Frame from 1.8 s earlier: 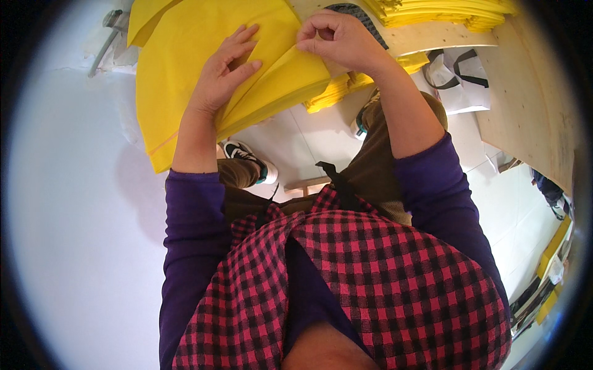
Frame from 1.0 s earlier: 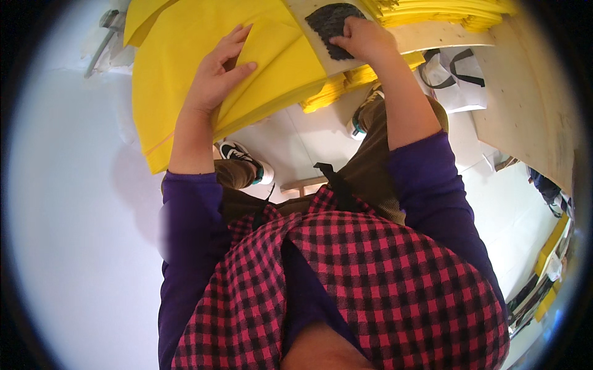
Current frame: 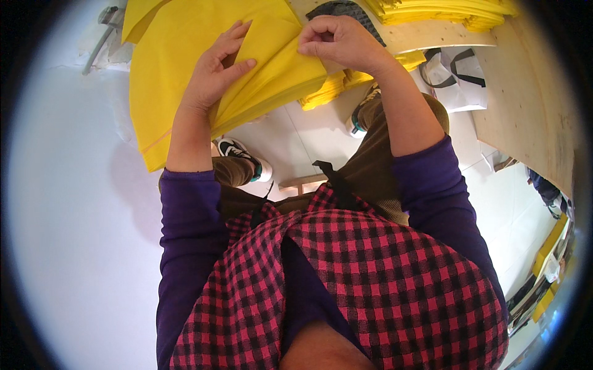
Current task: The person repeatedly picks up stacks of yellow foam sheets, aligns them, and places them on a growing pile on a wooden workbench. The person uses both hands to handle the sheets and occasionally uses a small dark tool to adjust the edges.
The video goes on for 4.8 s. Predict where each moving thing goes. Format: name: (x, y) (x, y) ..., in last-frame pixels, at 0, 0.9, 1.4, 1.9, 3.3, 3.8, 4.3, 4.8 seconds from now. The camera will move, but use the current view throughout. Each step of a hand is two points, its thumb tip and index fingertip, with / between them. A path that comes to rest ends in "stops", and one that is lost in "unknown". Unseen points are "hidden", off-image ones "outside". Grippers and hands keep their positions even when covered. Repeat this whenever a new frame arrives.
bunch of yellow sheets: (199, 44) (200, 41) (199, 42) (200, 43) (192, 42) (189, 49) (184, 50) (190, 52)
left hand: (254, 61)/(258, 39) (249, 68)/(256, 44) (246, 66)/(253, 48) (247, 66)/(256, 42) (242, 59)/(259, 30) (242, 52)/(256, 31) (255, 49)/(259, 22) (196, 119)/(201, 86)
right hand: (300, 50)/(302, 45) (286, 19)/(290, 15) (316, 69)/(311, 53) (310, 48)/(301, 42) (305, 34)/(283, 16) (316, 43)/(283, 17) (297, 34)/(291, 26) (295, 27)/(292, 19)

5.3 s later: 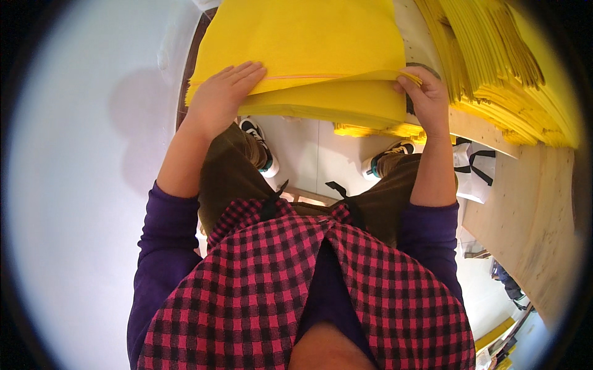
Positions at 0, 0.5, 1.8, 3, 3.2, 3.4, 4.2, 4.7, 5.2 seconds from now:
bunch of yellow sheets: (301, 32) (296, 39) (288, 26) (297, 34) (297, 35) (297, 34) (266, 35) (266, 32) (294, 31)
left hand: (239, 89)/(262, 68) (191, 96)/(197, 81) (178, 43)/(184, 37) (211, 57)/(194, 34) (214, 59)/(195, 33) (218, 61)/(197, 33) (202, 48)/(201, 28) (197, 44)/(209, 27) (214, 51)/(204, 27)
right hand: (398, 78)/(396, 71) (400, 81)/(398, 73) (412, 42)/(409, 38) (404, 48)/(402, 42) (403, 49)/(404, 41) (401, 47)/(416, 34) (277, 87)/(275, 58) (323, 77)/(327, 71) (418, 74)/(430, 64)

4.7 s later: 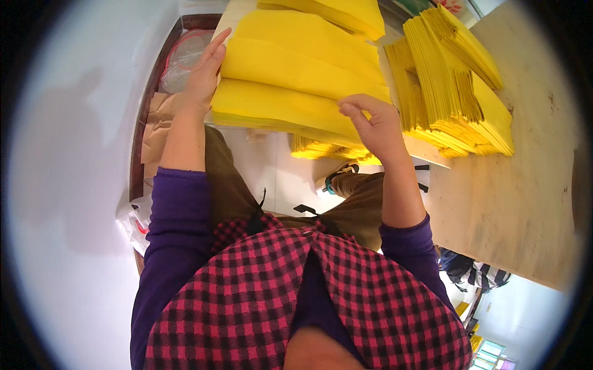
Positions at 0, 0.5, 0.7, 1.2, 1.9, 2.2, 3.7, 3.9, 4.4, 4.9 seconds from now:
bunch of yellow sheets: (301, 57) (310, 61) (312, 63) (320, 66) (319, 68) (319, 69) (316, 65) stops
left hand: (222, 44)/(230, 31) (234, 57)/(227, 30) (231, 59)/(224, 33) (231, 59)/(227, 34) (216, 65)/(216, 47) (231, 75)/(219, 44) (231, 59)/(223, 46) (231, 50)/(228, 36) (226, 58)/(224, 47) (227, 58)/(225, 43)
right hand: (344, 107)/(344, 103) (391, 111)/(398, 103) (382, 108)/(391, 98) (382, 109)/(393, 93) (379, 114)/(382, 102) (384, 110)/(384, 100) (375, 99)/(376, 103) stops

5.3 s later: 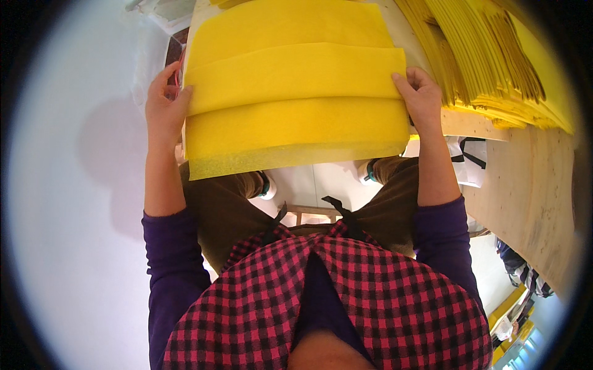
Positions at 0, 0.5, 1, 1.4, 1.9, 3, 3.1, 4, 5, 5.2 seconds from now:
bunch of yellow sheets: (294, 55) (297, 50) (299, 48) (291, 46) (293, 47) (283, 48) (282, 48) (290, 50) (268, 24) outside
left hand: (187, 89)/(178, 67) (267, 88)/(262, 56) (268, 91)/(260, 59) (270, 89)/(261, 59) (272, 87)/(262, 55) (235, 77)/(212, 58) (236, 77)/(213, 58) (225, 74)/(208, 52) (294, 138)/(295, 104) (316, 108)/(312, 75)
right hand: (394, 75)/(399, 78) (392, 74)/(396, 72) (387, 63)/(398, 40) (267, 89)/(288, 50) (340, 80)/(366, 49) (311, 71)/(337, 34) (291, 73)/(316, 33) (382, 86)/(393, 58) (318, 27)/(305, 17) outside

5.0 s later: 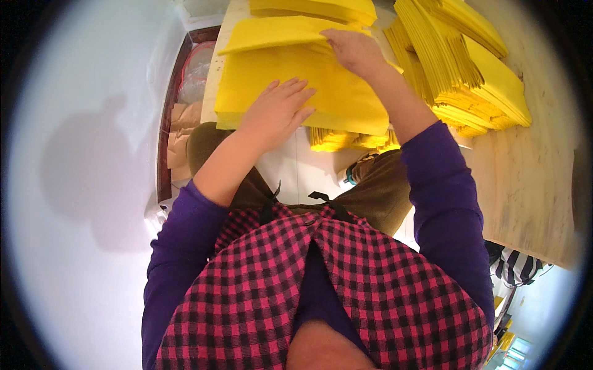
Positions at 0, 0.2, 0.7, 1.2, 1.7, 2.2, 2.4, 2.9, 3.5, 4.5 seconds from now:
bunch of yellow sheets: (296, 32) (298, 9) outside outside (316, 6) (305, 66) stops
left hand: (306, 111)/(309, 88) (323, 95)/(321, 73) (322, 91)/(319, 70) (314, 58)/(310, 43) (200, 25)/(243, 18) (224, 78)/(223, 64) (222, 80)/(218, 65) (220, 81)/(217, 65) (219, 80)/(218, 65) (214, 58)/(213, 55)
right hand: (331, 42)/(323, 33) (342, 11)/(338, 8) outside outside (350, 39)/(337, 21) (323, 96)/(317, 81) (319, 99)/(320, 79) (363, 105)/(379, 90) (391, 109)/(375, 110) (386, 74)/(378, 77)

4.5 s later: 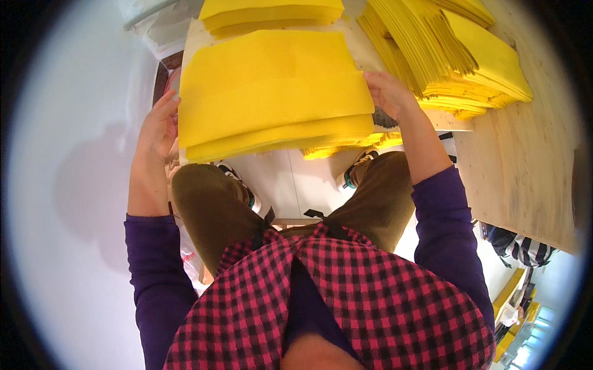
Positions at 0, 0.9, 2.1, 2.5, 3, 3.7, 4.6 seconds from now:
bunch of yellow sheets: (273, 81) (270, 80) (274, 81) (276, 93) stops
left hand: (176, 97)/(178, 91) (186, 74)/(189, 66) (183, 72)/(183, 67) (185, 89)/(186, 83) (187, 91)/(189, 73) (191, 86)/(192, 79) (183, 89)/(185, 81)
right hand: (364, 72)/(357, 75) (338, 43)/(337, 41) (352, 50)/(348, 45) (354, 63)/(352, 58) stops

